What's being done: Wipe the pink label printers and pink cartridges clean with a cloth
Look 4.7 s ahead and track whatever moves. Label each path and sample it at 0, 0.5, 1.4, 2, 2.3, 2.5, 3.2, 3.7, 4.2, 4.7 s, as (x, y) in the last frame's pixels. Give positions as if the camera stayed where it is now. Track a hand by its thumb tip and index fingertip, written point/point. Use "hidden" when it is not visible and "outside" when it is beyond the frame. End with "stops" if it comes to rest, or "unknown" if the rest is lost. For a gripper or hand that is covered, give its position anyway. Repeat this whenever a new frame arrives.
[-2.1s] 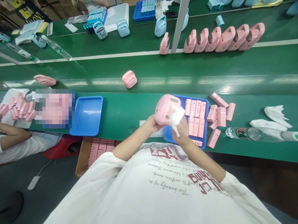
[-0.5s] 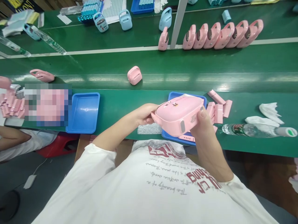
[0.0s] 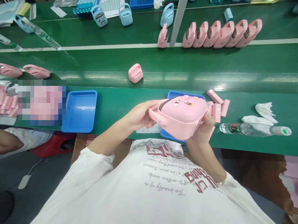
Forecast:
pink label printer: (179, 116) (178, 116) (191, 101) (187, 105) (187, 112) (191, 116) (191, 123) (190, 122) (191, 119) (212, 113)
pink label printer: (136, 73) (136, 73) (139, 81) (138, 105) hidden hidden hidden hidden hidden hidden
left hand: (159, 103)/(170, 105) (150, 85)/(145, 71) (131, 81)/(131, 82) (132, 108)/(133, 102) (168, 96)/(178, 80) (189, 115)/(205, 103) (186, 126)/(196, 122) (181, 124)/(195, 123) (187, 113)/(202, 107) (187, 107)/(181, 58)
right hand: (204, 111)/(187, 93) (201, 109)/(180, 99) (220, 97)/(204, 89) (215, 101)/(200, 93) (212, 108)/(198, 98) (212, 112)/(200, 99) (210, 116)/(197, 106) (208, 114)/(199, 108) (212, 111)/(195, 101) (244, 115)/(242, 96)

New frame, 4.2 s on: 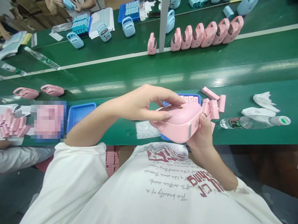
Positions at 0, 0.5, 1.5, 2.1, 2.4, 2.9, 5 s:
pink label printer: (181, 122) (202, 113) (180, 102) (173, 95) (172, 96) (166, 100) (140, 48)
white cloth: hidden hidden hidden (195, 95) (194, 95) (183, 97) (184, 102)
left hand: (173, 118)/(187, 110) (172, 112)/(162, 68) (183, 124)/(169, 72) (162, 88)/(166, 89) (160, 90)/(167, 93) (160, 95)/(158, 97) (138, 60)/(134, 58)
right hand: (200, 112)/(185, 104) (229, 113)/(225, 95) (202, 106)/(181, 99) (196, 97)/(189, 88) (194, 96)/(189, 87) (176, 102)/(174, 94) (187, 98)/(186, 98)

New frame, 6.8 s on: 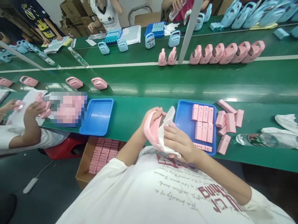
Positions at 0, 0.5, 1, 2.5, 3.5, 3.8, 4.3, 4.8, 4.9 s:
pink label printer: (154, 128) (164, 127) (164, 122) (174, 127) (197, 126) (191, 120) (185, 113) (183, 96) (183, 98)
white cloth: (166, 129) (173, 120) (182, 120) (200, 134) (222, 121) (230, 121) (216, 117) (200, 115) (199, 117)
left hand: (164, 108)/(163, 115) (170, 106)/(170, 102) (162, 105)/(163, 93) (164, 138)/(165, 117) (192, 140)/(191, 115) unknown
right hand: (171, 152)/(162, 134) (176, 137)/(166, 124) (180, 119)/(170, 116) (177, 144)/(185, 119) (207, 137)/(204, 129) (214, 140)/(213, 129) (199, 131)/(200, 120) (191, 126)/(193, 112) (201, 126)/(207, 112)

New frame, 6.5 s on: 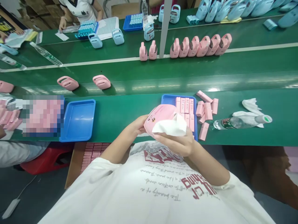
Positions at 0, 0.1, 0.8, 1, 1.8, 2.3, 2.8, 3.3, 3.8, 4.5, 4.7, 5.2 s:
pink label printer: hidden (159, 122) (154, 102) (153, 84) (164, 75) stops
pink label printer: (101, 82) (101, 82) (101, 82) (101, 82) (101, 82) (111, 82) (133, 83) (133, 99) (139, 110) (150, 110) (148, 109) (150, 112)
white cloth: (172, 126) (178, 121) (196, 126) (192, 121) (180, 101) (173, 90) (151, 85) (148, 106) (165, 110) (172, 108) (175, 108) (178, 111)
pink cartridge: (203, 131) (203, 131) (203, 131) (203, 129) (185, 99) (174, 80) stops
right hand: (165, 136)/(157, 138) (169, 131)/(163, 127) (191, 124)/(195, 124) (200, 134)/(206, 136) unknown

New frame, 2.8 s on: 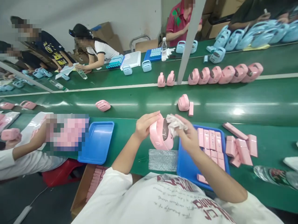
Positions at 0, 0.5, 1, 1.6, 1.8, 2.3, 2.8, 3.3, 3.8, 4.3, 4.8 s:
pink label printer: (161, 133) (165, 164) (174, 182) (181, 170) (181, 174) (184, 182) (184, 177) (184, 166) (183, 161) (182, 156) (183, 153)
white cloth: (175, 124) (177, 164) (194, 163) (204, 162) (210, 166) (215, 172) (198, 178) (187, 182) (190, 171) (212, 167) (197, 156)
left hand: (154, 123)/(159, 117) (164, 139)/(168, 133) (164, 149)/(169, 141) (157, 155)/(163, 137) (174, 189)/(168, 145) (181, 197)/(176, 159) (185, 187)/(173, 154) (184, 178)/(174, 150) (185, 174)/(178, 148) (164, 142)/(182, 146) (170, 148)/(185, 148)
right hand: (177, 129)/(176, 118) (182, 178)/(172, 170) (197, 157)/(175, 145) (199, 171)/(189, 149) (191, 180)/(203, 156) (217, 182)/(213, 164) (184, 205)/(175, 182) (192, 192)/(186, 179) (199, 180)/(191, 170) (208, 170)/(202, 156) (193, 168)/(187, 154)

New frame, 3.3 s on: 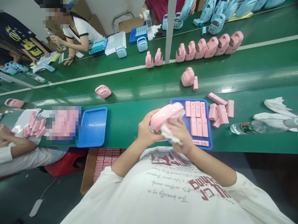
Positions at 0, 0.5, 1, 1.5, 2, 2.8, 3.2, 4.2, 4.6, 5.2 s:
pink label printer: (166, 118) (165, 117) (165, 114) (166, 112) (174, 122) (166, 111) (161, 106) (152, 96) (151, 83) (154, 83)
pink label printer: (103, 91) (103, 91) (103, 91) (103, 91) (103, 91) (103, 91) (103, 91) (103, 91) (103, 91) (117, 53)
white cloth: (169, 132) (169, 118) (186, 112) (178, 114) (189, 109) (219, 108) (210, 107) (188, 104) (169, 93) (173, 90)
pink cartridge: (223, 114) (223, 114) (223, 114) (223, 114) (223, 114) (222, 112) (222, 111) (182, 96) (167, 82) (161, 82)
left hand: (168, 132)/(159, 112) (169, 128)/(164, 112) (150, 108)/(167, 111) (156, 111)/(170, 113) (171, 127)/(173, 112) (160, 105)/(164, 105) (155, 100)/(158, 101) (144, 90)/(148, 93) (154, 84)/(151, 81) (126, 80)/(121, 81)
right hand: (174, 138)/(168, 130) (177, 123)/(169, 117) (184, 115)/(178, 104) (176, 123)/(171, 115) (190, 105)/(173, 109) (210, 108)/(213, 110) (215, 117)/(223, 116) (183, 100)/(184, 97) (166, 88)/(170, 85) (174, 90)/(173, 88)

